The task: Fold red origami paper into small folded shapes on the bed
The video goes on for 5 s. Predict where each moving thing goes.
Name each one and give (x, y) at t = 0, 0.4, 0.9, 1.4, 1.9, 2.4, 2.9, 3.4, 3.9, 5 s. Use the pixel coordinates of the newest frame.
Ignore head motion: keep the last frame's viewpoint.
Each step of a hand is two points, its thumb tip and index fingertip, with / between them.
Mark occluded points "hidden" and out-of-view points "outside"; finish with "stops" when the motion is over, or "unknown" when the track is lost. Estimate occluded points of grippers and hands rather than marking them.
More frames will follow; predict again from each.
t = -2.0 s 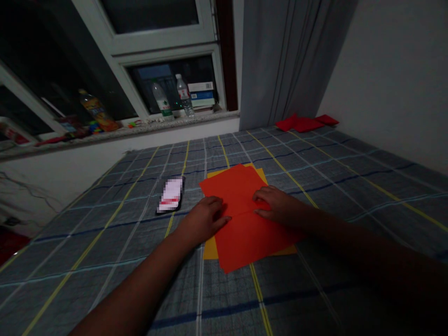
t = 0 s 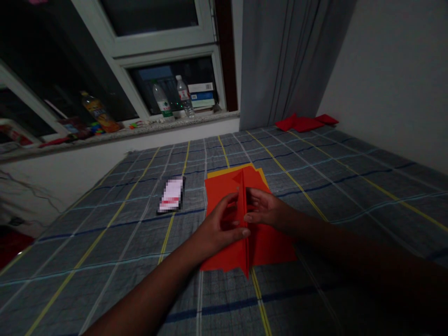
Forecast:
folded red origami paper: (244, 219) (248, 211) (238, 198) (235, 203) (238, 199) (237, 204) (235, 211) (239, 215) (240, 215) (241, 212)
left hand: (249, 231)/(243, 195) (244, 221)/(231, 187) (237, 214)/(237, 185) (225, 202)/(229, 194) (225, 200)/(231, 188) (220, 205)/(228, 194) (217, 216)/(232, 195) (221, 225)/(238, 206) (236, 229)/(237, 204) (237, 226)/(240, 208)
right hand: (245, 220)/(234, 194) (248, 209)/(240, 196) (241, 209)/(239, 206) (239, 205)/(235, 185) (248, 191)/(242, 179) (251, 197)/(242, 192) (250, 206)/(239, 205) (252, 212)/(242, 212) (244, 225)/(241, 210) (250, 213)/(244, 213)

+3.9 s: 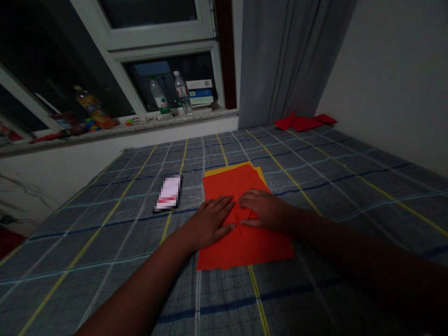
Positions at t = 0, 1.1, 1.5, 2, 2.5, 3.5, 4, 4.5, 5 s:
left hand: (233, 227)/(235, 202) (235, 225)/(237, 206) (234, 224)/(237, 204) (235, 221)/(239, 212) (238, 225)/(242, 212) (238, 229)/(243, 216) (228, 225)/(242, 218) (235, 228)/(245, 211) (243, 238)/(244, 211)
right hand: (242, 224)/(239, 209) (248, 212)/(242, 212) (252, 218)/(244, 212) (247, 221)/(246, 218) (256, 191)/(260, 194) (246, 226)/(239, 200) (252, 201)/(242, 198) (247, 202)/(250, 202) (250, 227)/(253, 213)

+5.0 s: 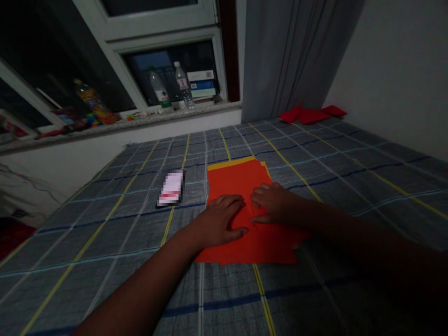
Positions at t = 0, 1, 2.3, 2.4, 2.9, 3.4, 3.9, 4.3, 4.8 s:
folded red origami paper: (248, 207) (245, 209) (243, 205) (244, 207) (246, 209) (247, 209) (245, 203) (241, 203) (240, 202)
left hand: (247, 234)/(248, 206) (242, 226)/(244, 212) (230, 203)/(230, 206) (230, 203)/(230, 204) (233, 207)/(233, 202) (237, 208)/(234, 203) (238, 211)/(241, 199) (240, 215)/(236, 197) (243, 221)/(235, 198)
right hand: (254, 222)/(257, 209) (258, 228)/(247, 211) (252, 198)/(256, 203) (252, 197)/(255, 202) (253, 196)/(256, 196) (255, 196)/(258, 198) (251, 198)/(248, 196) (249, 208)/(241, 199) (249, 207)/(240, 199)

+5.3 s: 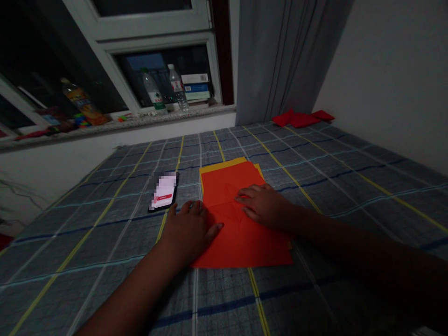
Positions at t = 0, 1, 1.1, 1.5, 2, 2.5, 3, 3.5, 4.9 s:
left hand: (223, 223)/(210, 212) (232, 220)/(231, 204) (232, 220)/(231, 204) (232, 221)/(231, 204) (231, 221)/(230, 204) (231, 223)/(230, 201) (222, 201)/(220, 201) (219, 200)/(218, 200) (223, 206)/(217, 202)
right hand: (244, 207)/(236, 200) (250, 204)/(245, 196) (251, 203)/(250, 195) (252, 199)/(246, 190) (256, 197)/(255, 194) (250, 203)/(241, 196) (246, 195)/(248, 193) (248, 194)/(248, 187) (245, 204)/(256, 205)

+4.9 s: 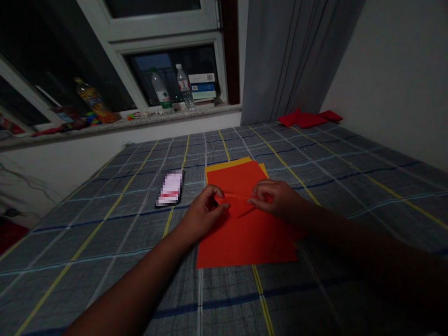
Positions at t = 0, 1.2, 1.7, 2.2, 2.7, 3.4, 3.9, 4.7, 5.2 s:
folded red origami paper: (238, 203) (245, 208) (245, 212) (232, 213) (242, 210) stops
left hand: (228, 205)/(222, 200) (236, 205)/(233, 203) (234, 207)/(235, 205) (224, 209)/(230, 207) (236, 213)/(241, 209) (243, 223)/(240, 210) (247, 224)/(242, 209) (241, 222)/(241, 209) (245, 213)/(242, 206)
right hand: (250, 204)/(261, 205) (244, 199)/(256, 203) (253, 185)/(257, 197) (247, 207)/(242, 208) (247, 203)/(245, 200) (248, 200)/(245, 187) (248, 210)/(243, 192) (251, 244)/(241, 196) (243, 200)/(238, 189)

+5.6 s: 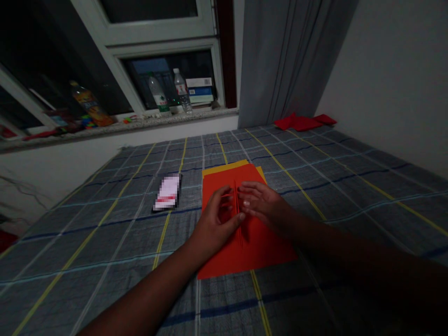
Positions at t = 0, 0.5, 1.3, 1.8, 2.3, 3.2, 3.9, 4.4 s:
folded red origami paper: (237, 209) (238, 211) (236, 204) (234, 209) (236, 213) (234, 199) (238, 204) (237, 202)
left hand: (243, 216)/(232, 189) (242, 221)/(232, 188) (226, 207)/(231, 190) (237, 211)/(230, 195) (238, 211)/(239, 207) (217, 200)/(212, 190) (243, 235)/(244, 209) (234, 238)/(231, 217)
right hand: (244, 203)/(242, 186) (241, 215)/(231, 199) (247, 211)/(242, 197) (242, 209)/(240, 198) (240, 213)/(241, 212) (254, 190)/(255, 184) (242, 227)/(233, 206) (260, 214)/(261, 209)

